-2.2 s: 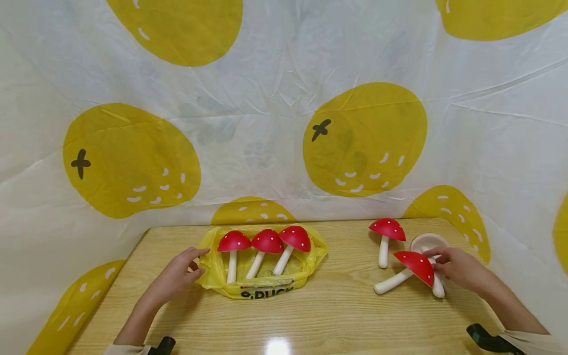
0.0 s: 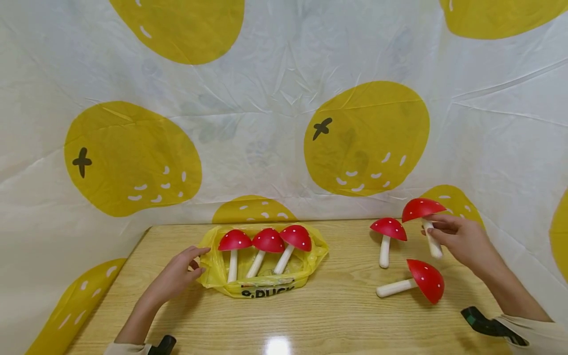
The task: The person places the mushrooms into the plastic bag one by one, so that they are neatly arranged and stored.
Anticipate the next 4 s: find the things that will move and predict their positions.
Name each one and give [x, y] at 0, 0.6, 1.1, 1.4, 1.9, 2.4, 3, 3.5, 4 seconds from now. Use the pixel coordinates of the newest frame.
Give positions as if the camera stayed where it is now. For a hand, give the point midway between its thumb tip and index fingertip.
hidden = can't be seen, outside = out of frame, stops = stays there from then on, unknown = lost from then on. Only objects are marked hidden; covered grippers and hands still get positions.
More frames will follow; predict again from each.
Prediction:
red-capped toy mushroom: [426, 219] [401, 217] [377, 219] [362, 217] [334, 216] [309, 221] [277, 225] [257, 227] [244, 231]
right hand: [433, 227] [409, 224] [389, 226] [374, 225] [346, 226] [320, 232] [286, 240] [265, 242] [249, 250]

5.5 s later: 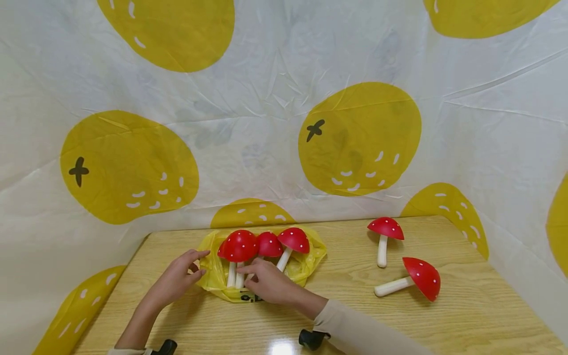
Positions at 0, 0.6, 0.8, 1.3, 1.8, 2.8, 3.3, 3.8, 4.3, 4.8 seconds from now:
red-capped toy mushroom: [384, 237] [384, 237] [384, 237] [384, 237] [384, 237] [384, 237] [382, 236] [378, 233] [370, 233] [358, 225]
right hand: [246, 277] [267, 271] [277, 270] [301, 263] [332, 256] [386, 248] [391, 252] [386, 253] [381, 246] [369, 238]

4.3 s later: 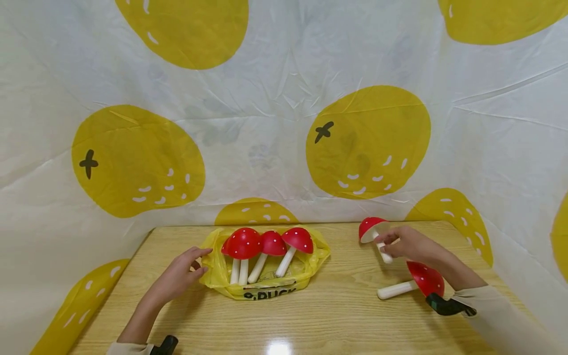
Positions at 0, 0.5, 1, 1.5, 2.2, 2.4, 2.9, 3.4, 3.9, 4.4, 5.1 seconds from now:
red-capped toy mushroom: [375, 236] [363, 228] [341, 221] [318, 221] [288, 227] [282, 230] [277, 234] [275, 243] stops
right hand: [385, 249] [373, 241] [352, 236] [327, 240] [293, 248] [287, 248] [277, 256] [278, 264] [279, 273] [301, 269] [349, 266]

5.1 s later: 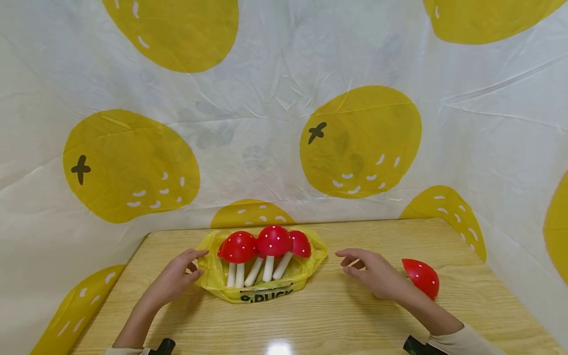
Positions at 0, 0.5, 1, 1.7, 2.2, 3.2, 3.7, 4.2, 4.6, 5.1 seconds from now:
red-capped toy mushroom: [416, 280] [416, 280] [415, 279] [407, 264] [400, 250] [345, 224] [310, 230] [301, 242] [298, 244] [292, 233]
right hand: [345, 266] [369, 275] [386, 291] [391, 282] [398, 271] [349, 250] [315, 255] [306, 266] [308, 267] [302, 256]

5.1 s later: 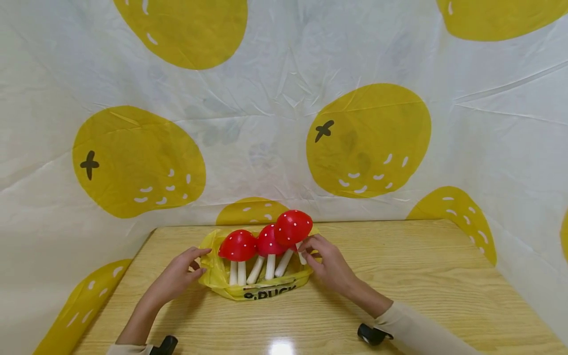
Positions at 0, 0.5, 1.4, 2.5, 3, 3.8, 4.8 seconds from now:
red-capped toy mushroom: [296, 233] [305, 232] [312, 241] [309, 240] [308, 241] [312, 239] [300, 245]
right hand: [306, 255] [309, 255] [312, 266] [315, 250] [316, 254] [317, 231] [312, 235]

